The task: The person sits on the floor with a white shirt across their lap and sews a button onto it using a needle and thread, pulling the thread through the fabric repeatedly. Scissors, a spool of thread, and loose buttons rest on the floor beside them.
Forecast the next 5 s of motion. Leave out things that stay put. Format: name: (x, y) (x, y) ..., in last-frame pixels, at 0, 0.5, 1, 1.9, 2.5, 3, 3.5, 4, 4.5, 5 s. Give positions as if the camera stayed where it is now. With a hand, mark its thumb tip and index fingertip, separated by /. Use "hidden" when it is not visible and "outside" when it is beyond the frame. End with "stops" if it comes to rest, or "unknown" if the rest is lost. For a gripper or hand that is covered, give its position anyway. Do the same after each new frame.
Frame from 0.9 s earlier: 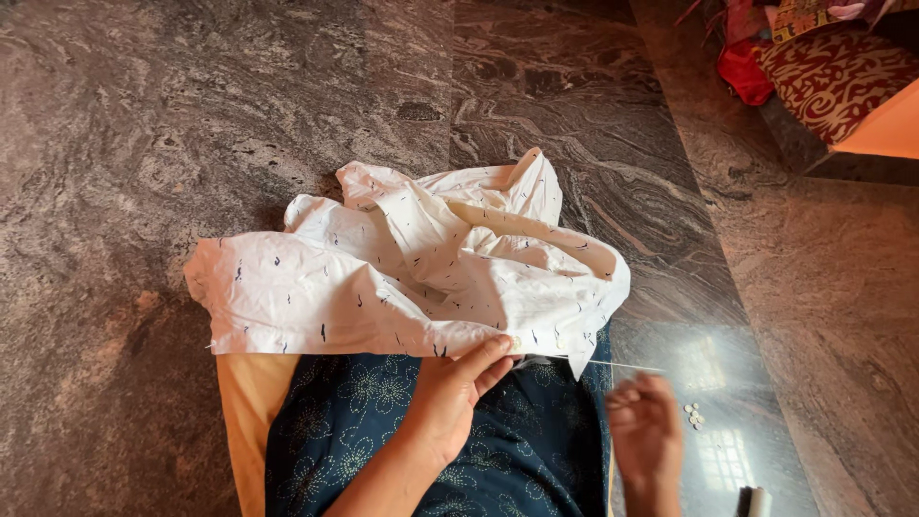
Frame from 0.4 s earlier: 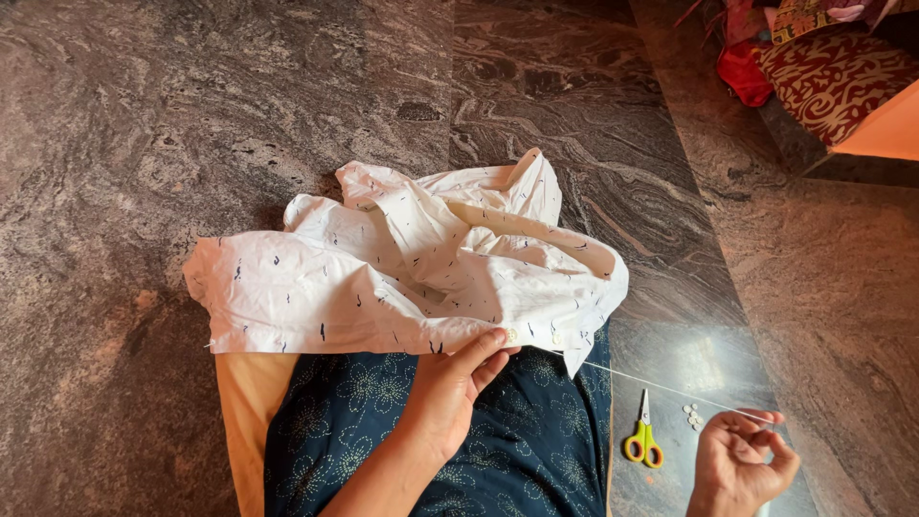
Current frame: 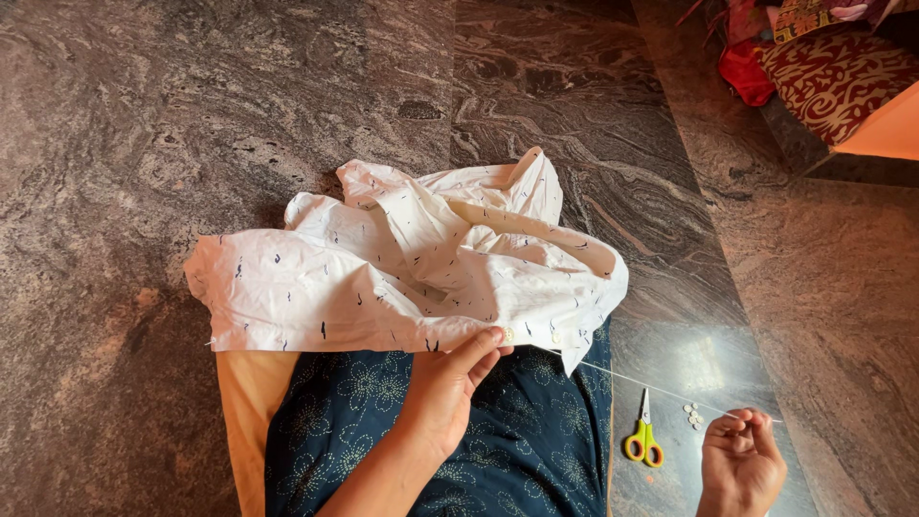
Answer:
white patterned shirt: (424, 267) (422, 273) (422, 271) (423, 270) (423, 272) (421, 255) (420, 257) (419, 257) (421, 242) (410, 231)
needle with white thread: (761, 419) (606, 395) (511, 370) (513, 362) (511, 362) (522, 314) (529, 298) (533, 292) (516, 263) (598, 258)
left hand: (492, 336)/(492, 332) (496, 341)/(496, 337) (497, 343)/(497, 338) (497, 344)/(498, 339) (493, 346)/(496, 343) (507, 301)/(509, 294) (517, 283)/(518, 279) (515, 288)/(518, 279) (503, 260)/(506, 247) (486, 237)/(485, 228)
right hand: (765, 419)/(765, 422) (623, 385)/(619, 388) (514, 379)/(511, 366) (517, 372)/(514, 361) (515, 371)/(510, 362) (524, 320)/(523, 317) (532, 298)/(533, 297) (537, 302)/(553, 280) (525, 269)/(525, 259) (597, 260)/(595, 258)

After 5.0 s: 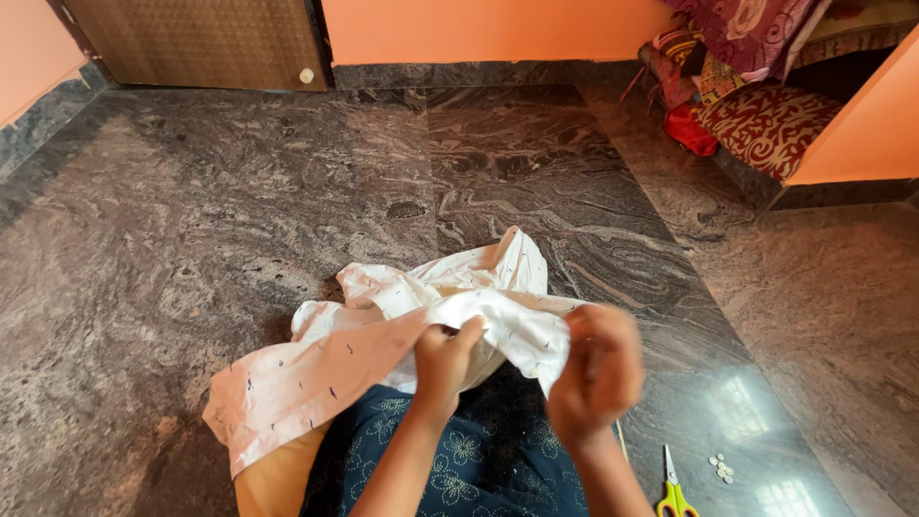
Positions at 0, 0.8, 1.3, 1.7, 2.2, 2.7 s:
needle with white thread: (577, 327) (835, 398) (565, 350) (502, 358) stops
left hand: (481, 319)/(479, 310) (478, 331)/(474, 329) (474, 347)/(474, 341) (476, 351)/(479, 343) (488, 354)/(489, 365) (492, 361)/(489, 369)
right hand: (578, 329)/(573, 328) (873, 392)/(872, 395) (575, 364)/(568, 348) (513, 364)/(511, 353) (513, 364)/(513, 357) (513, 374)/(507, 360)

